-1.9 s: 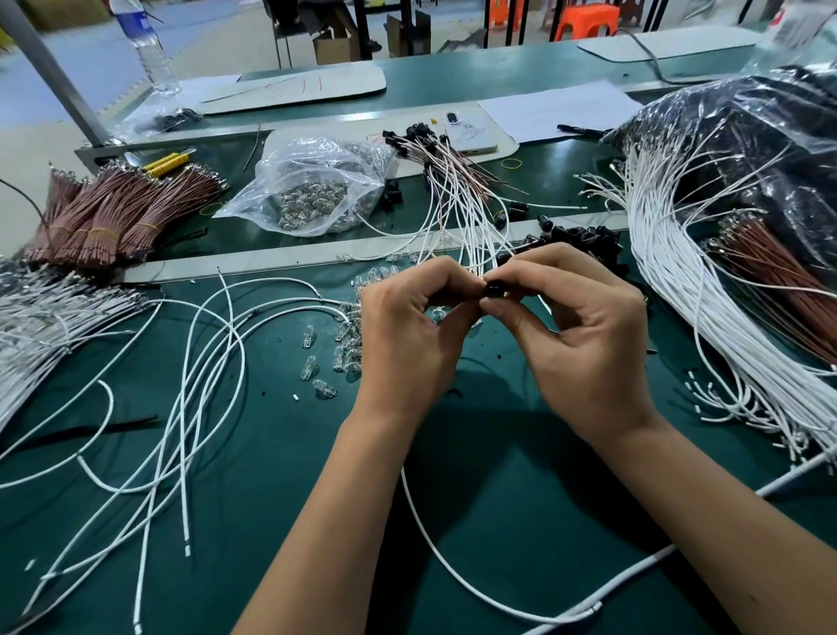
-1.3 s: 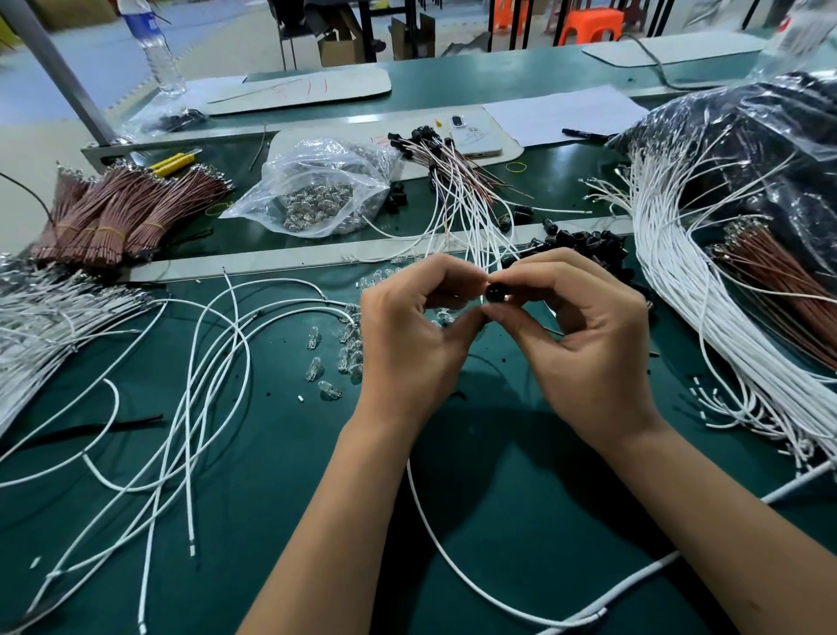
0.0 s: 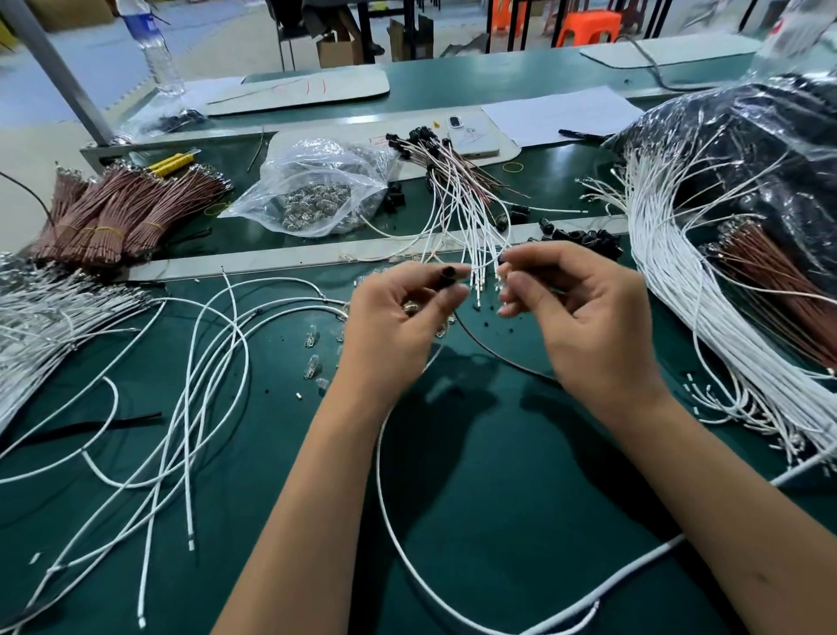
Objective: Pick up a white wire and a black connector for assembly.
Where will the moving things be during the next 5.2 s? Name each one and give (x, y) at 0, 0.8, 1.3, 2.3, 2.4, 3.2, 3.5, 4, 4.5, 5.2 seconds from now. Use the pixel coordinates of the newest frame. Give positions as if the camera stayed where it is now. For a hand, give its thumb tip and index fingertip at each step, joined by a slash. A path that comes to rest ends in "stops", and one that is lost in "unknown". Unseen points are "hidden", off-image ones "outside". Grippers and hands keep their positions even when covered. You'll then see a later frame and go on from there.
small black connector socket: (446, 276) (469, 296) (474, 297) (479, 304) (478, 308) (477, 319) (477, 322) (474, 322) (477, 321) (458, 294)
long white wire: (395, 543) (430, 563) (419, 575) (415, 568) (414, 567) (402, 570) (397, 568) (396, 572) (399, 571) (413, 531)
short brown wire: (500, 356) (498, 350) (490, 357) (465, 451) (457, 455) (397, 475) hidden hidden hidden (413, 396)
left hand: (459, 288)/(466, 271) (481, 302)/(489, 280) (480, 311)/(479, 278) (476, 311)/(483, 291) (476, 315)/(483, 295) (475, 330)/(476, 318) (473, 333)/(477, 322) (474, 336)/(476, 321) (480, 338)/(482, 320) (467, 315)/(462, 289)
right hand: (514, 273)/(508, 261) (497, 288)/(490, 276) (503, 289)/(497, 281) (494, 307)/(488, 296) (495, 309)/(489, 302) (492, 320)/(493, 323) (491, 323)/(493, 326) (487, 329)/(492, 330) (492, 323)/(493, 321) (491, 299)/(491, 297)

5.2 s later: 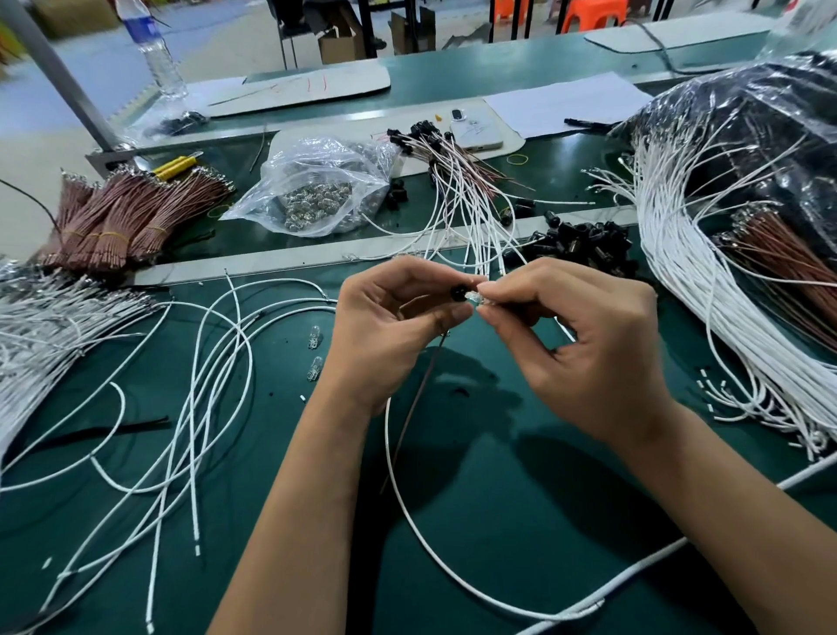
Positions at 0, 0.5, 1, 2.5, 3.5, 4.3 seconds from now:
small black connector socket: (460, 292) (461, 298) (463, 303) (476, 313) (480, 325) (488, 301)
long white wire: (418, 534) (419, 534) (417, 539) (414, 571) (399, 581) (425, 580)
short brown wire: (417, 397) (413, 405) (406, 415) hidden hidden hidden
small clear bulb: (473, 299) (475, 301) (472, 304) hidden hidden (499, 295)
left hand: (470, 313)/(464, 287) (472, 317)/(466, 291) (475, 320)/(471, 294) (479, 326)/(473, 312) (484, 339)/(472, 327) (497, 318)/(489, 300)
right hand: (494, 297)/(494, 295) (492, 297)/(492, 297) (490, 301)/(490, 302) (490, 313)/(497, 320) (492, 328)/(502, 333) (508, 290)/(501, 293)

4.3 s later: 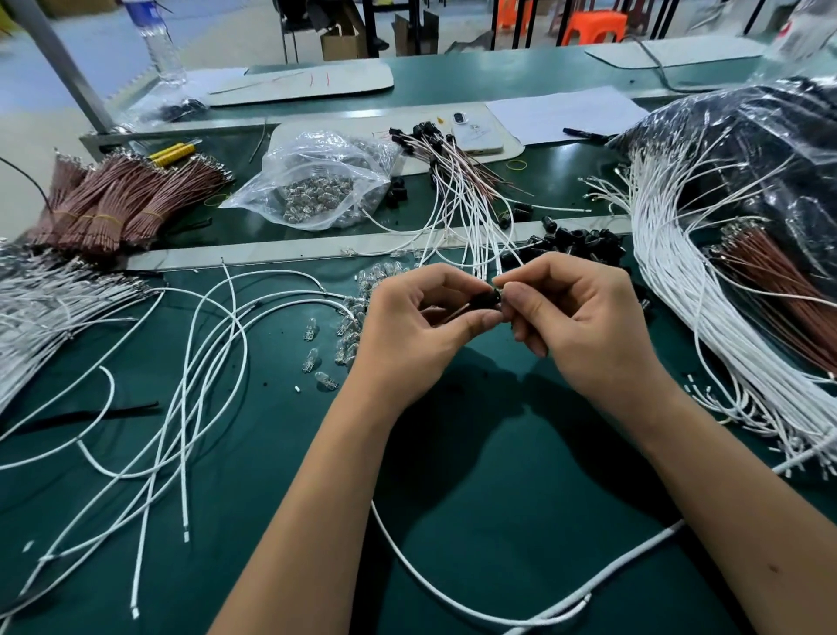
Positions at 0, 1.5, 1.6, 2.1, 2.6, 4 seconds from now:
small black connector socket: (485, 300) (478, 321) (477, 324) (479, 316) (447, 286) (468, 309)
long white wire: (413, 572) (396, 569) (394, 571) (394, 577) (395, 554) (397, 536)
small clear bulb: (497, 295) hidden hidden hidden (533, 267) hidden
left hand: (494, 317)/(486, 299) (486, 336)/(473, 328) (485, 338)/(469, 330) (488, 332)/(472, 327) (464, 310)/(445, 297) (467, 327)/(475, 300)
right hand: (506, 290)/(498, 293) (493, 318)/(500, 324) (490, 321)/(497, 327) (490, 313)/(498, 319) (533, 267)/(538, 273) (487, 305)/(489, 311)

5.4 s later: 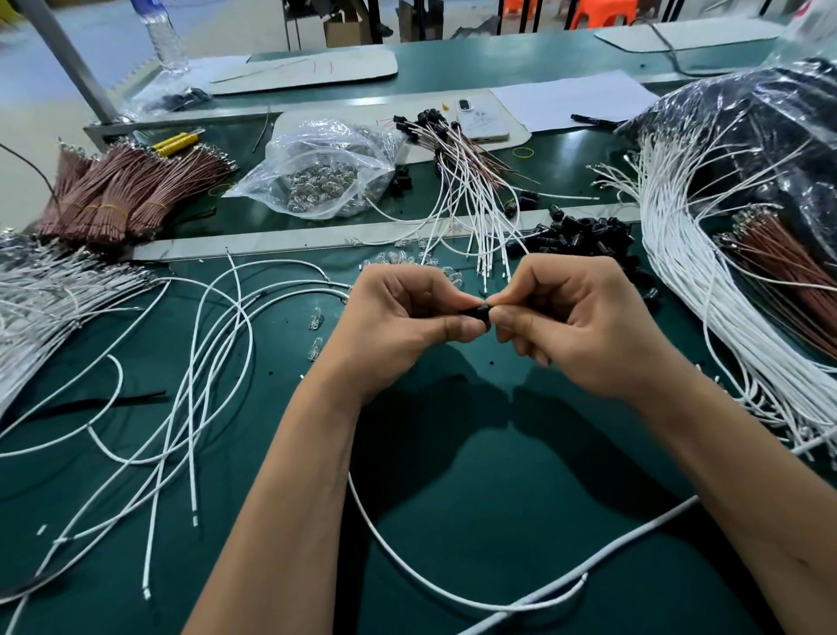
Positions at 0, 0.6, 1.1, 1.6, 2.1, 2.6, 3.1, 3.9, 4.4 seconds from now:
small black connector socket: (479, 313) (473, 307) (474, 303) (470, 314) (468, 313) (474, 301) (477, 299) (476, 288) hidden
long white wire: (391, 554) (394, 551) (394, 554) (397, 554) (401, 560) (393, 561) (396, 561) (400, 561) (455, 548)
left hand: (480, 337)/(474, 316) (473, 328)/(465, 315) (474, 324)/(468, 308) (475, 327)/(466, 320) (471, 329)/(458, 321) (483, 321)/(468, 305) (484, 320)/(473, 305) (491, 299)/(472, 295) (493, 190)/(476, 202)
right hand: (490, 317)/(502, 321) (491, 299)/(495, 304) (491, 306)/(491, 308) (486, 314)/(497, 322) (485, 314)/(492, 318) (497, 289)/(493, 299) (495, 294)/(498, 306) (514, 274)/(484, 276) (468, 250)/(465, 271)

